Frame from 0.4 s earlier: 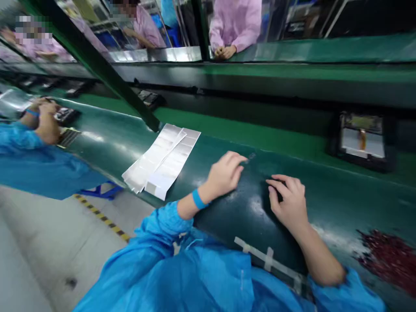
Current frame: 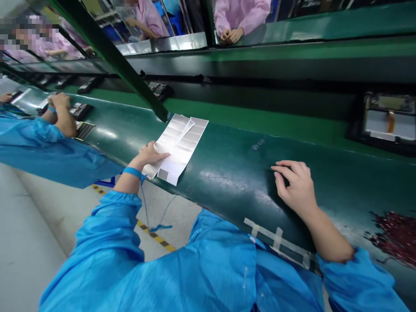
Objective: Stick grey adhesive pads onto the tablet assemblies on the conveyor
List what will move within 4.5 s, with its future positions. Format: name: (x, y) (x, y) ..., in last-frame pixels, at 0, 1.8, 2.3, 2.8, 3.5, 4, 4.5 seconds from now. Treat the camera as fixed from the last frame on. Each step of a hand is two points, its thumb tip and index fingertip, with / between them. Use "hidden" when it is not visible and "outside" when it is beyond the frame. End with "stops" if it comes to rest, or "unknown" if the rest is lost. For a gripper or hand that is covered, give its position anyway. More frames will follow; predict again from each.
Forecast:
open tablet assembly on black tray: (158, 89) hidden hidden (217, 96) (281, 198) (269, 184) (274, 182)

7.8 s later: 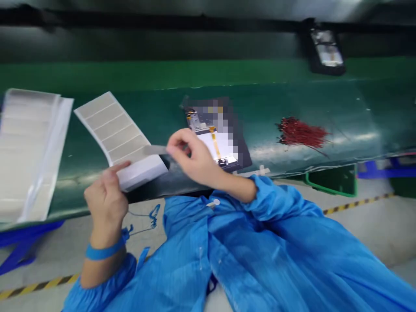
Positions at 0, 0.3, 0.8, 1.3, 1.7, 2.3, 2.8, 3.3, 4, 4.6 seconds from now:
white sheet of grey adhesive pads: (120, 140) (111, 135) stops
grey adhesive pad: (156, 150) (214, 139) (214, 165) stops
left hand: (98, 174)/(113, 168) (132, 176)/(103, 155) (201, 179)/(205, 170) (204, 180)/(209, 169) (207, 181)/(213, 168) stops
right hand: (165, 148)/(168, 151) (217, 141)/(222, 143) (218, 162)/(220, 164) (219, 161)/(221, 164) (220, 162)/(221, 165) (220, 162)/(221, 165) (219, 163)/(221, 164) (218, 163)/(221, 164) (219, 163)/(221, 165) (222, 163)/(222, 165)

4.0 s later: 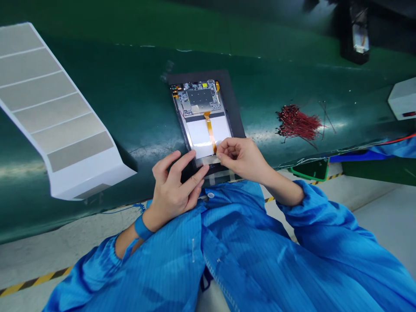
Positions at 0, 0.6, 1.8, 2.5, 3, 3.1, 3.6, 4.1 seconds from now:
open tablet assembly on black tray: (203, 122) (203, 120) (203, 120) (204, 120) (203, 120) (204, 119) (208, 114) (225, 113)
grey adhesive pad: (210, 160) (208, 160) (215, 158) (213, 157) (211, 158) (210, 156) (211, 151) (211, 151)
left hand: (197, 179)/(208, 166) (200, 177)/(209, 163) (206, 178)/(212, 158) (200, 175)/(210, 157) (199, 174)/(216, 165) (198, 173)/(214, 160) (195, 168)/(221, 155) (237, 156)/(246, 151)
right hand: (217, 158)/(220, 160) (220, 158)/(220, 160) (222, 154)/(219, 153) (230, 163)/(219, 154) (231, 165)/(217, 162) (227, 164)/(214, 157) (284, 131)/(278, 130) (274, 126)/(271, 130)

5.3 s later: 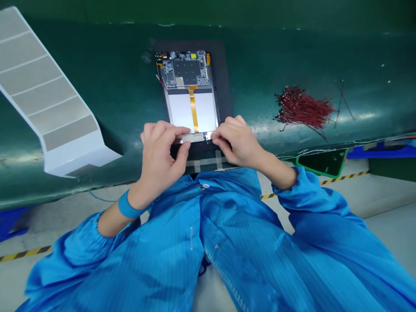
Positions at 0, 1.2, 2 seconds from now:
left hand: (187, 142)/(190, 134) (196, 149)/(207, 145) (184, 157)/(194, 137)
right hand: (215, 138)/(217, 144) (212, 140)/(213, 144) (248, 115)/(245, 109)

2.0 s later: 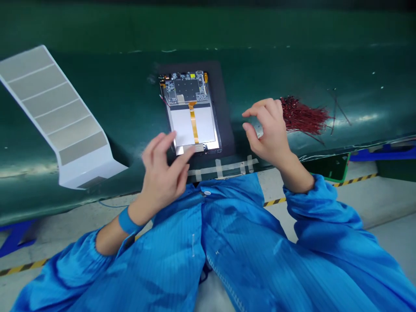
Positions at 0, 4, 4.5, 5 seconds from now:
right hand: (244, 124)/(241, 118) (198, 79)/(182, 72) (197, 80)/(181, 73) (196, 94)/(185, 88)

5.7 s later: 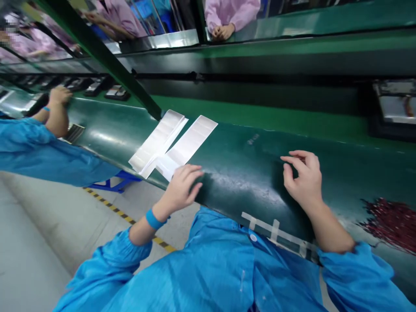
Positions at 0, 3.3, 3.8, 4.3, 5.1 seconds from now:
right hand: (289, 167)/(284, 162) (280, 158)/(271, 155) (275, 163)/(268, 159) (278, 162)/(271, 158) (279, 161)/(271, 160)

